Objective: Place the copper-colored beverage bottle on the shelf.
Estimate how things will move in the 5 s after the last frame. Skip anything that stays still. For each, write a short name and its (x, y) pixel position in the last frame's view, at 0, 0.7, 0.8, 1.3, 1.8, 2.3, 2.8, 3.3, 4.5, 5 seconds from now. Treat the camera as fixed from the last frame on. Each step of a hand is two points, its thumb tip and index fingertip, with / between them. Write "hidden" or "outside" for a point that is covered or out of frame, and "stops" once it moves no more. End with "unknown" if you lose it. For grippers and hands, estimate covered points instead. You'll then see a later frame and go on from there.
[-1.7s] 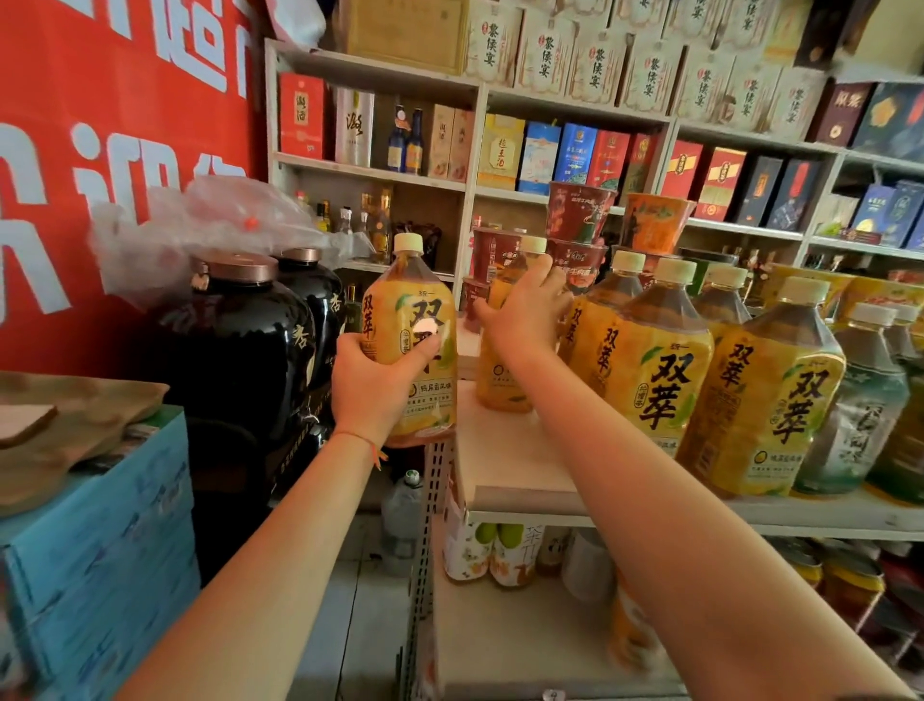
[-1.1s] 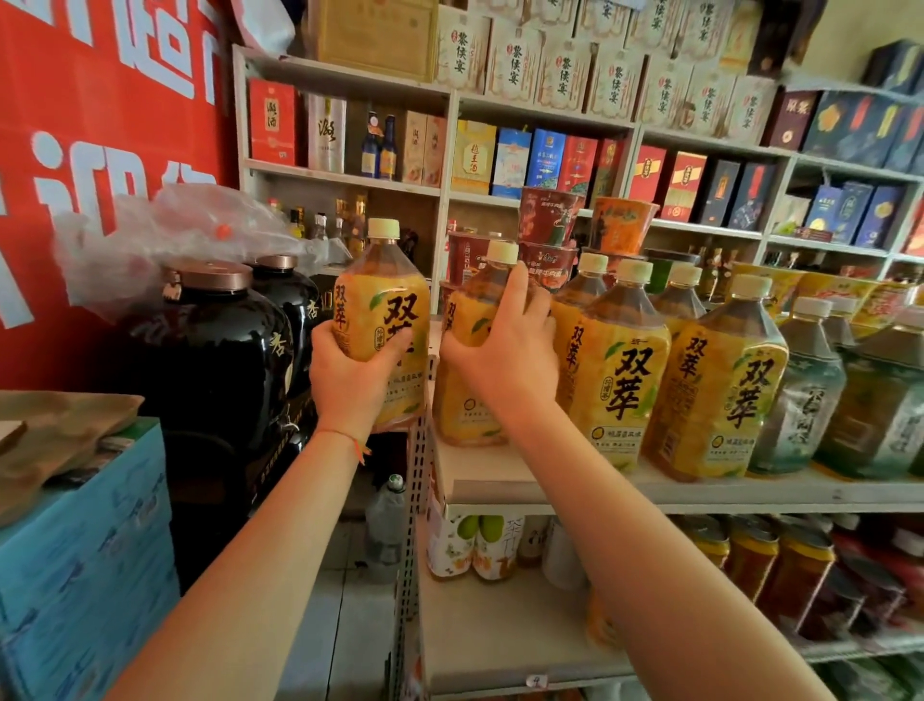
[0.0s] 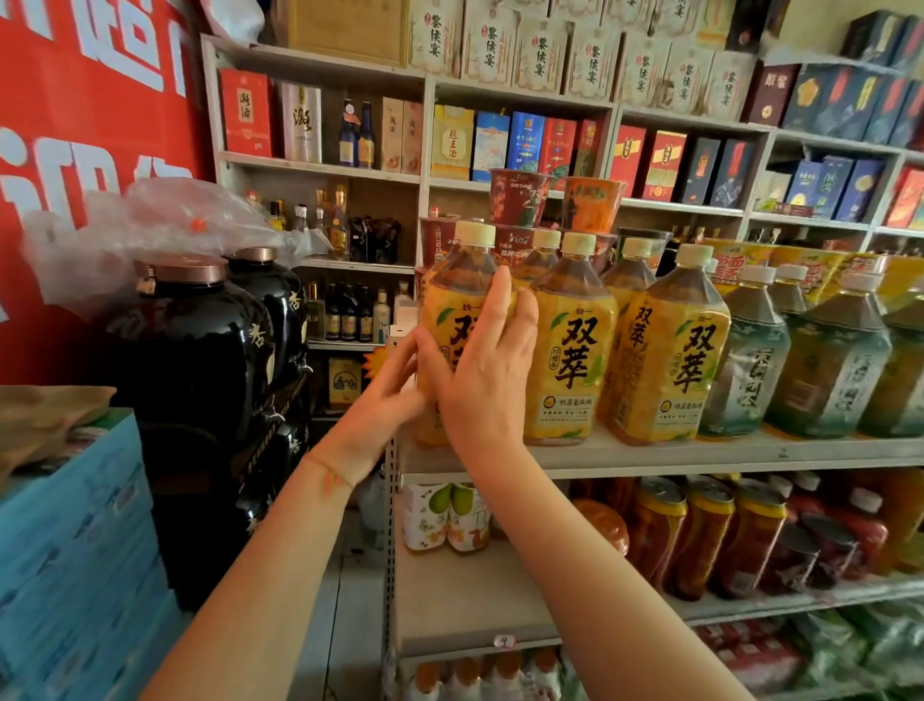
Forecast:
pair of yellow-label tea bottles: (567, 350) (558, 349) (556, 348) (547, 348) (550, 347) (561, 352) (582, 353) stops
left hand: (436, 400)/(434, 329) (483, 401)/(452, 335) (478, 401)/(450, 336) (508, 363)/(453, 322) (422, 295)/(477, 319) (435, 297)/(505, 334) (674, 346)/(656, 302) (731, 333)/(643, 318) (706, 339)/(705, 310) (582, 338)/(547, 281)
right hand: (424, 321)/(504, 275) (617, 329)/(588, 354) (610, 320)/(574, 345) (594, 315)/(552, 331) (592, 314)/(542, 334) (599, 320)/(551, 335) (726, 343)/(719, 307) (734, 359)/(734, 310) (725, 320)/(653, 342) (709, 314)/(647, 340)

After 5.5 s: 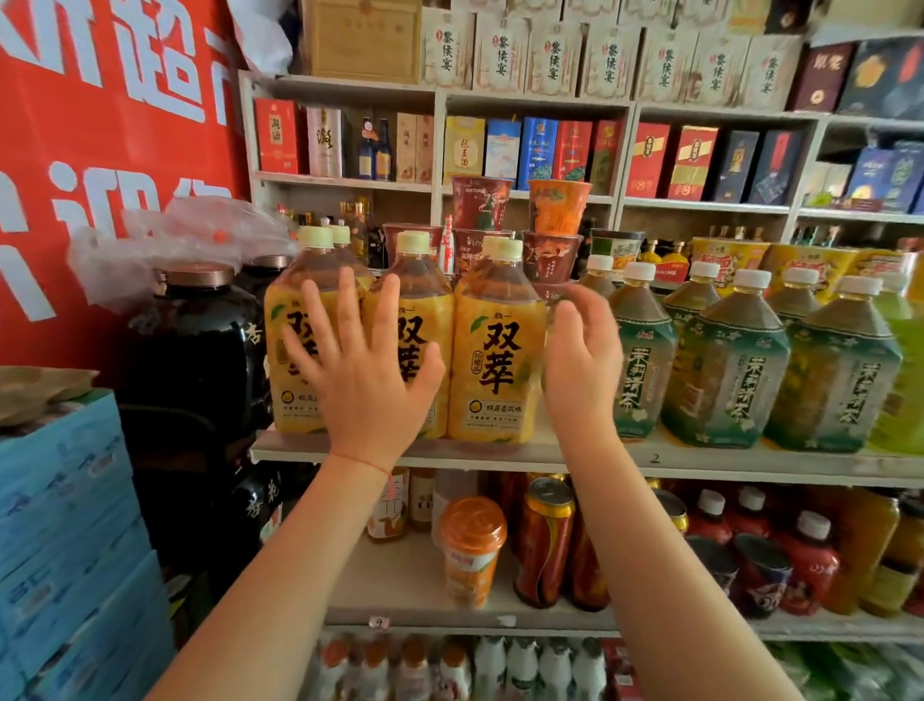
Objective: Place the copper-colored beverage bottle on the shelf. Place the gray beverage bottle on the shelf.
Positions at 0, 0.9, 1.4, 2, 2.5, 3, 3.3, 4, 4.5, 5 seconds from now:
pair of dark green jasmine tea bottles: (638, 358) (599, 356) (612, 361) (622, 362) (582, 363) stops
pair of dark green jasmine tea bottles: (731, 369) (731, 369) (731, 369) (731, 369) (731, 369) (731, 369) (725, 368) (703, 368) (702, 364) (682, 368)
left hand: (427, 339)/(386, 279) (635, 350)/(573, 307) (631, 302)/(600, 318) (650, 354)/(618, 306) (537, 300)/(527, 278) (592, 321)/(600, 286) (727, 348)/(712, 306) (711, 310)/(701, 321) (763, 340)/(731, 288) (698, 360)/(684, 314)
right hand: (571, 303)/(562, 288) (660, 321)/(629, 331) (663, 304)/(622, 333) (656, 325)/(612, 342) (611, 296)/(573, 332) (675, 277)/(648, 268) (792, 318)/(771, 310) (754, 323)/(713, 347) (722, 324)/(669, 344) (753, 316)/(705, 316)

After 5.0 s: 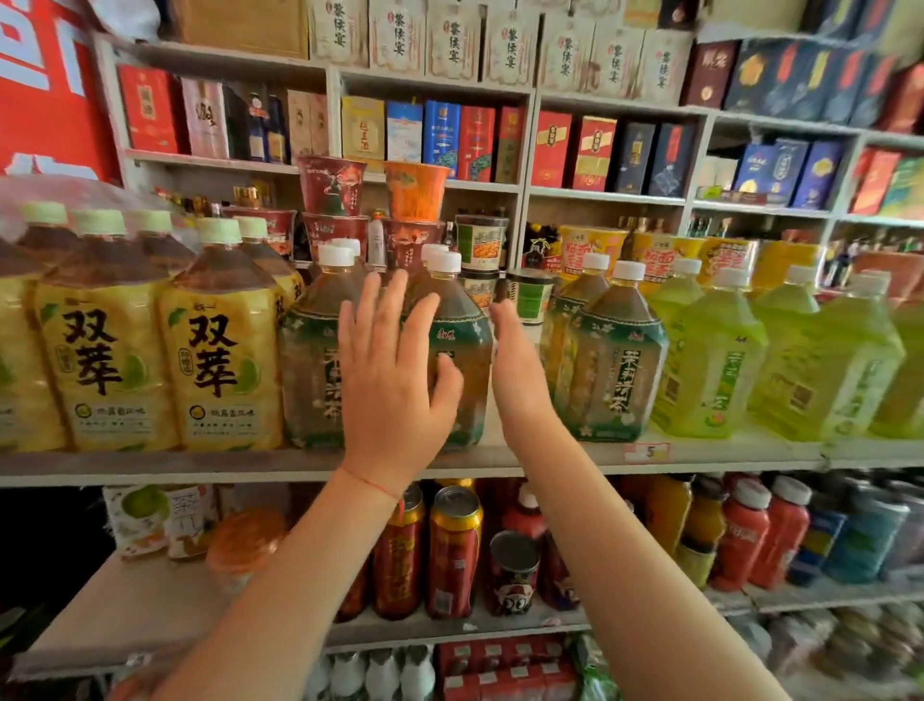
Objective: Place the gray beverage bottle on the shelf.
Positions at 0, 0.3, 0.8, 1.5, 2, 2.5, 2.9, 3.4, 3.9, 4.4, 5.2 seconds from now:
pair of dark green jasmine tea bottles: (612, 358) (612, 358) (607, 358) (535, 361) (520, 360) stops
pair of lime green tea bottles: (710, 361) (710, 361) (710, 361) (710, 361) (710, 361) (717, 356) (695, 361) (679, 362) (646, 364) stops
left hand: (438, 350)/(428, 300) (618, 363)/(600, 310) (613, 302)/(605, 297) (487, 318)/(468, 271) (655, 355)/(651, 313) (762, 362)/(700, 287) (747, 359)/(686, 291) (730, 327)/(670, 293) (682, 318)/(650, 287) (705, 306)/(692, 281) (910, 324)/(885, 277)
right hand: (505, 301)/(479, 302) (667, 296)/(649, 290) (650, 299)/(586, 334) (568, 311)/(520, 336) (745, 274)/(741, 243) (750, 304)/(697, 320) (716, 317)/(671, 329) (695, 308)/(643, 324) (658, 307)/(611, 320) (700, 298)/(683, 278) (844, 312)/(777, 331)

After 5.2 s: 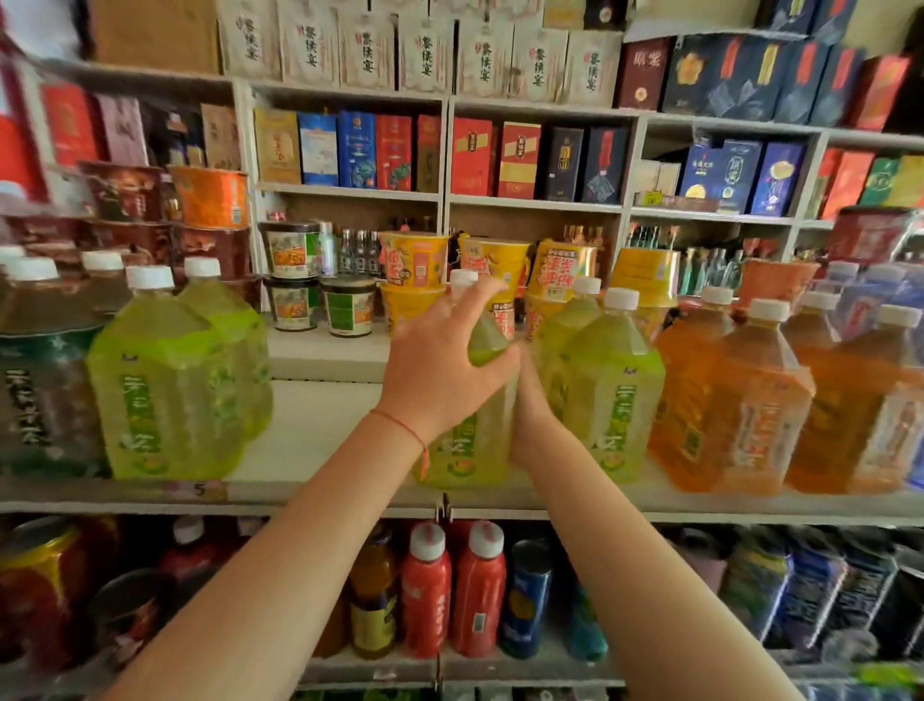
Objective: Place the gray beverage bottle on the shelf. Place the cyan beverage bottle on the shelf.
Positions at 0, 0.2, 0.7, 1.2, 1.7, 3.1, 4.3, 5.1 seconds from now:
pair of lime green tea bottles: (471, 393) (436, 393) (293, 389) (259, 388) stops
pair of lime green tea bottles: (609, 390) (609, 390) (609, 390) (609, 390) (602, 393) (363, 391) stops
pair of copper-orange tea bottles: (866, 405) (866, 405) (866, 405) (866, 405) (866, 405) (866, 405) (866, 405) (822, 408)
left hand: (517, 341)/(505, 284) (476, 339)/(464, 282) (322, 332)/(314, 298) (429, 320)/(432, 289) (655, 339)/(623, 268) (525, 333)/(530, 319) (830, 337)/(807, 283) (887, 353)/(836, 279)
right hand: (503, 326)/(469, 348) (476, 336)/(433, 350) (339, 332)/(292, 338) (494, 281)/(508, 249) (633, 331)/(598, 347) (569, 302)/(574, 263) (893, 308)/(877, 275) (834, 348)/(784, 364)

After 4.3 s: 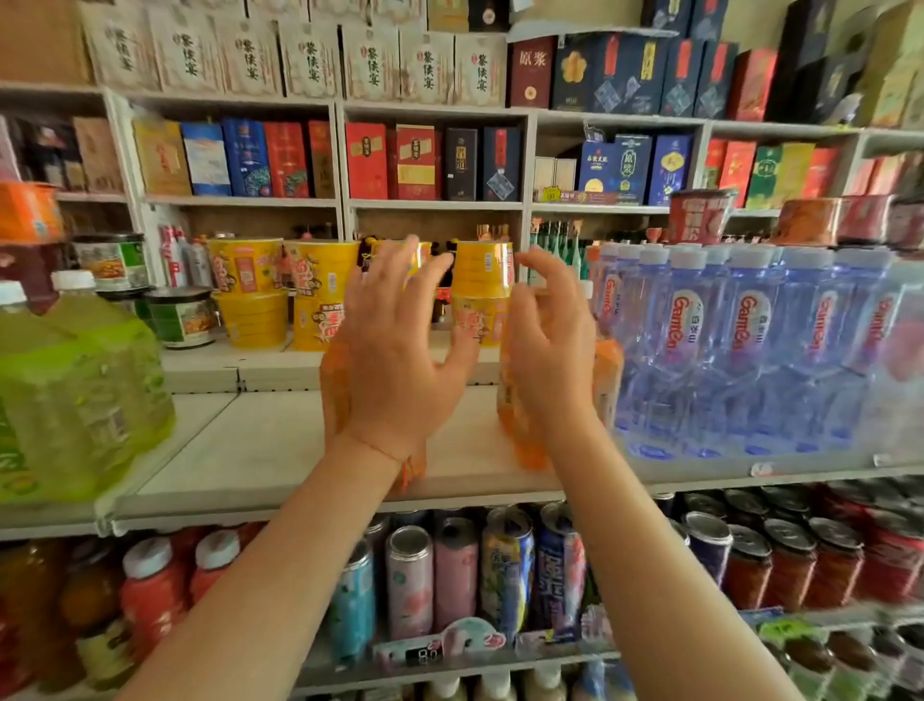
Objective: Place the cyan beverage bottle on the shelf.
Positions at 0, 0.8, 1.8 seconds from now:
pair of copper-orange tea bottles: (361, 390) (361, 390) (229, 396)
pair of copper-orange tea bottles: (570, 383) (531, 388) (304, 394)
left hand: (462, 316)/(447, 262) (570, 329)/(527, 258) (199, 309)/(191, 255)
right hand: (523, 283)/(517, 251) (557, 328)/(516, 347) (360, 335)/(311, 361)

